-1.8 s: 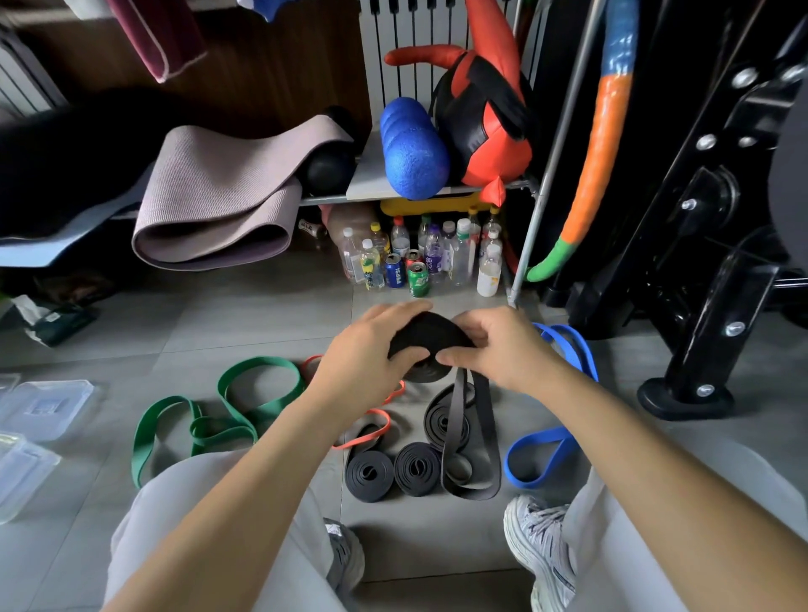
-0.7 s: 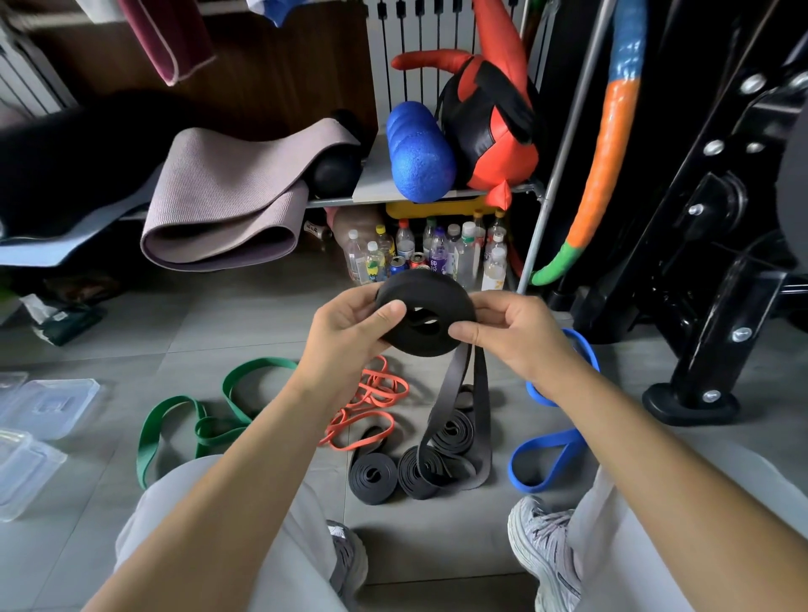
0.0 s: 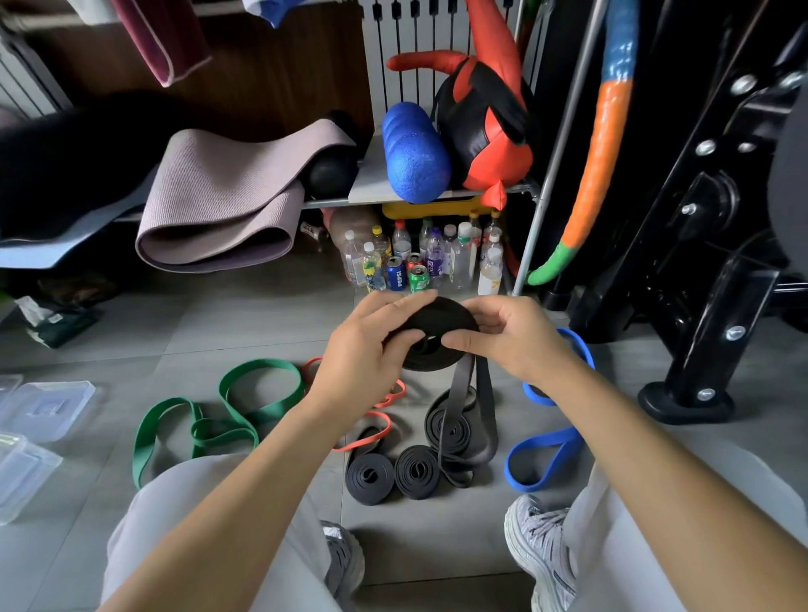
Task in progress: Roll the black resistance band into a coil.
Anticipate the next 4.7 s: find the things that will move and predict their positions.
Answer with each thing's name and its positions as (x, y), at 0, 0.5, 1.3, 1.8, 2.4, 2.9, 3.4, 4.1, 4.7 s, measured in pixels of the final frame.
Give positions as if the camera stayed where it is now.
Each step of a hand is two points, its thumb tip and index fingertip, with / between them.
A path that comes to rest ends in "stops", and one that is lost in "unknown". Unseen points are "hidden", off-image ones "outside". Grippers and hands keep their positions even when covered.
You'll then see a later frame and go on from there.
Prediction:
black resistance band: (436, 336) (428, 334) (426, 326) (434, 351) (426, 328) (438, 344) (433, 353) (419, 324) (432, 354)
left hand: (411, 329)/(429, 287) (409, 332)/(414, 285) (416, 327)/(409, 279) (421, 342)/(433, 297) (414, 326)/(410, 273) (419, 333)/(432, 294) (422, 360)/(436, 302) (409, 320)/(397, 270) (416, 351)/(433, 308)
right hand: (439, 342)/(443, 313) (441, 342)/(438, 309) (443, 334)/(443, 302) (435, 348)/(436, 323) (442, 338)/(439, 307) (438, 344)/(439, 319) (438, 356)/(436, 331) (439, 330)/(444, 296) (427, 359)/(427, 331)

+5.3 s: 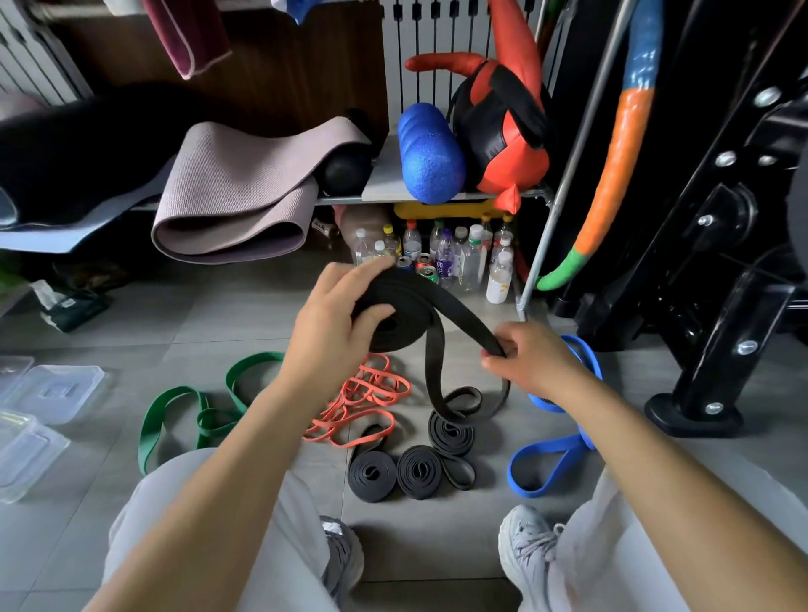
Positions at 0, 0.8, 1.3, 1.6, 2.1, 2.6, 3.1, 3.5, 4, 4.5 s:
black resistance band: (404, 312) (289, 341) (375, 371) (405, 372) (407, 362) (404, 377) (404, 358) (399, 340) (410, 379) (406, 350)
left hand: (383, 303)/(389, 255) (271, 334)/(270, 292) (359, 362)/(371, 321) (394, 366)/(410, 318) (394, 348)/(393, 309) (388, 363)/(392, 329) (375, 351)/(393, 309) (370, 341)/(380, 294) (397, 383)/(413, 322) (392, 348)/(392, 295)
right hand: (482, 356)/(488, 362) (465, 322)/(468, 339) (450, 377)/(441, 365) (423, 374)/(415, 344) (425, 372)/(422, 346) (418, 380)/(413, 357) (426, 360)/(427, 335) (437, 350)/(434, 325) (420, 377)/(418, 360) (428, 342)/(441, 325)

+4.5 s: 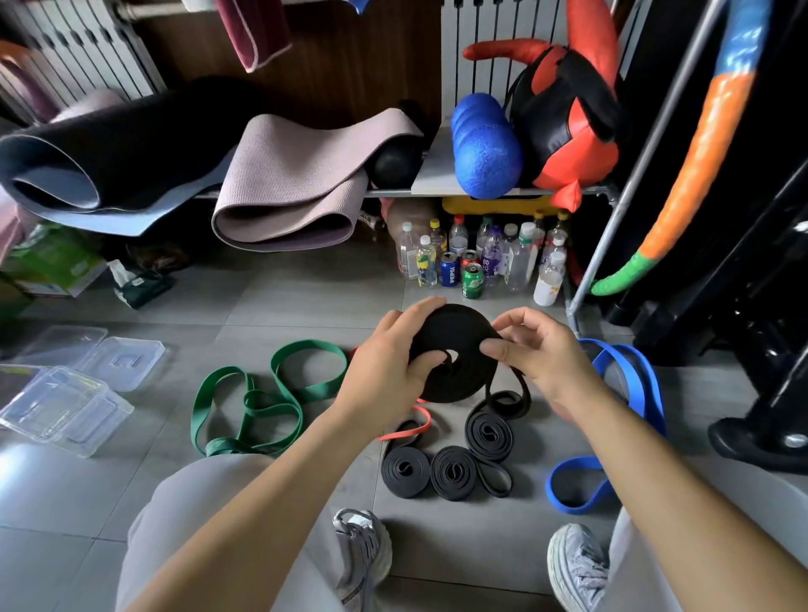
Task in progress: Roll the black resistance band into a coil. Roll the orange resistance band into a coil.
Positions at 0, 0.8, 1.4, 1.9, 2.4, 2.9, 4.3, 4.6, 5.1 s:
black resistance band: (453, 352) (442, 346) (477, 333) (525, 352) (536, 386) (510, 376) (500, 405) (510, 392) (510, 392)
orange resistance band: (412, 421) (412, 421) (412, 421) (412, 421) (412, 421) (412, 421) (412, 421) (412, 421) (404, 323)
left hand: (439, 350)/(443, 294) (425, 344)/(426, 290) (459, 329)/(462, 284) (505, 336)/(494, 319) (470, 418)/(460, 412) (476, 424)/(480, 406) (472, 418)/(472, 401) (425, 395)/(425, 377) (431, 356)/(430, 353)
right hand: (478, 346)/(492, 328) (478, 350)/(482, 331) (473, 328)/(505, 305) (531, 346)/(553, 339) (539, 378)/(554, 374) (514, 366)/(524, 357) (493, 387)/(502, 373) (469, 387)/(471, 377) (455, 375)/(454, 353)

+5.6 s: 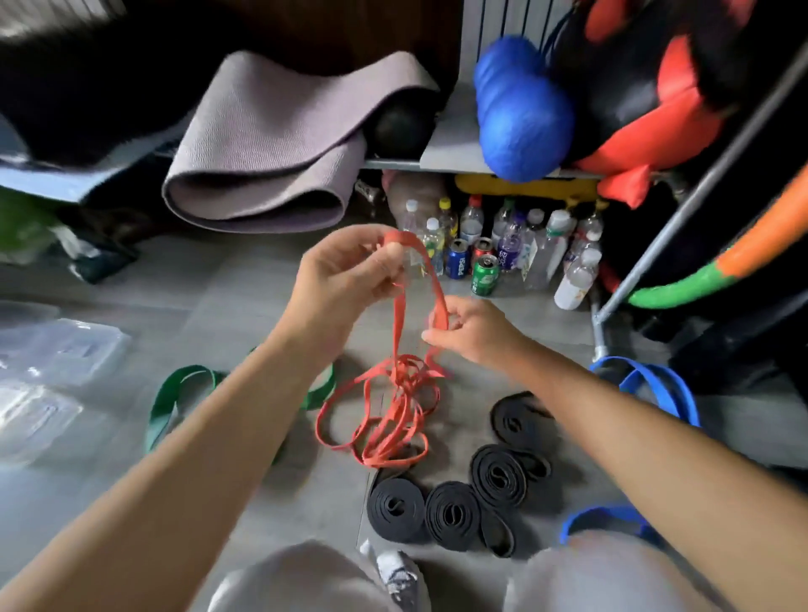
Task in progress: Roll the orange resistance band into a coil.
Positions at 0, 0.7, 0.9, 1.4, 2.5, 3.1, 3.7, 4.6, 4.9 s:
orange resistance band: (407, 309) (419, 362) (396, 332) (465, 351) (597, 332) (466, 546) outside (478, 590) (517, 556)
tangled orange resistance band: (385, 414) (377, 563) (400, 572) (438, 499) (437, 498) outside outside (413, 493) (421, 501)
left hand: (406, 252)/(410, 247) (202, 339)/(219, 338) (246, 312)/(261, 301) (451, 580)/(439, 530) (446, 568)/(435, 592) (384, 528)/(405, 585) outside (414, 545)/(422, 551) (393, 539)/(382, 560)
right hand: (426, 334)/(431, 330) (440, 315)/(435, 339) (424, 227)/(440, 231) (490, 361)/(494, 351) (722, 223)/(742, 254) (471, 497)/(528, 495) (493, 580)/(501, 566) outside outside/(559, 597)

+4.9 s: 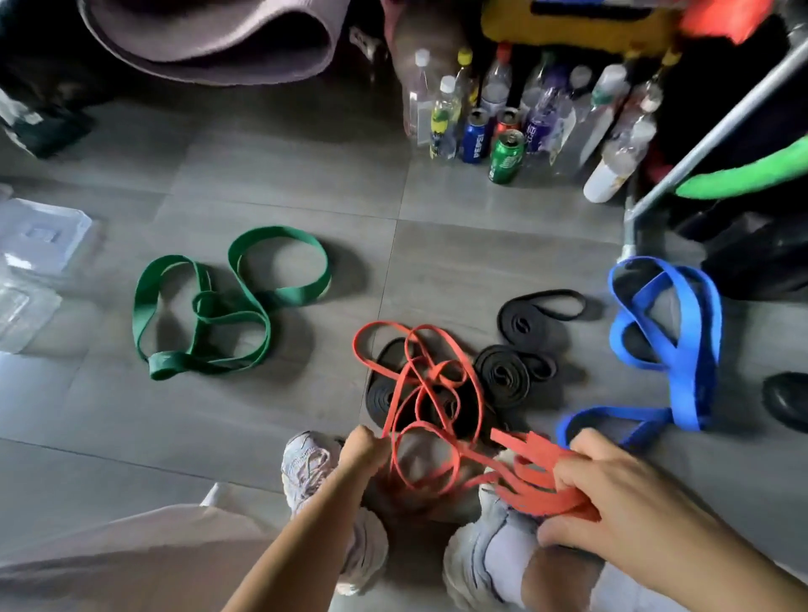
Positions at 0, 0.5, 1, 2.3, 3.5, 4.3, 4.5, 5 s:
orange resistance band: (533, 474) (531, 433) (510, 431) outside (576, 574) outside outside outside
left hand: (390, 434)/(379, 452) (414, 428)/(389, 437) (411, 403)/(413, 421) unknown
right hand: (527, 532)/(578, 517) (524, 493)/(563, 466) (509, 481)/(545, 466) (553, 526)/(626, 550) (631, 534)/(646, 545) outside outside outside

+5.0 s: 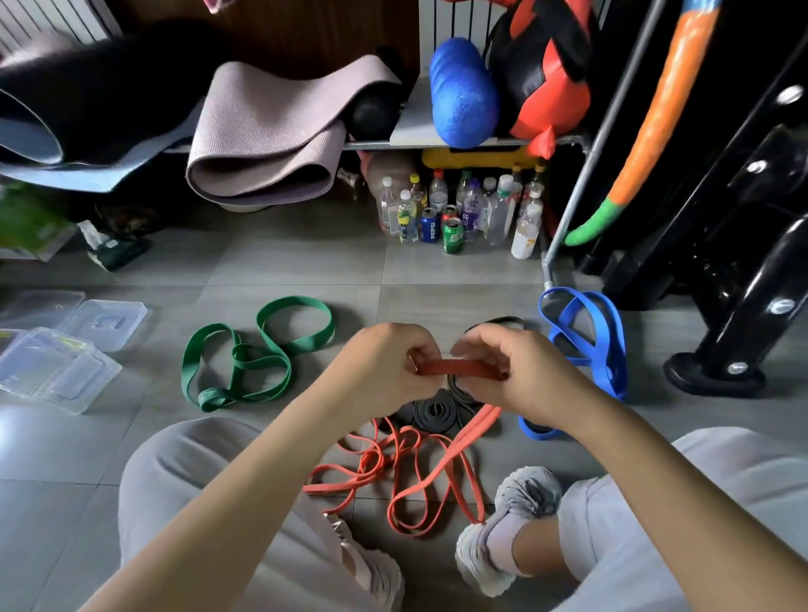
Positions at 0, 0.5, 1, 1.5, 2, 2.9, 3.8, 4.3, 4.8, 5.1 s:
orange resistance band: (458, 370) (440, 355) (445, 369) (443, 355) (441, 354) (435, 342) (435, 340) (427, 341) (435, 322) (432, 345)
left hand: (442, 374)/(442, 366) (431, 363)/(436, 349) (435, 375)/(440, 352) (446, 365)/(448, 346) (431, 357)/(443, 344) (432, 345)/(441, 331) (421, 337)/(428, 327) (427, 338)/(437, 322) (427, 326)/(429, 311) (428, 338)/(440, 321)
right hand: (456, 383)/(450, 360) (437, 377)/(437, 356) (438, 383)/(434, 374) (447, 376)/(446, 361) (437, 369)/(435, 355) (440, 361)/(440, 348) (437, 365)/(441, 346) (431, 355)/(429, 345) (443, 334)/(442, 318) (435, 355)/(431, 344)

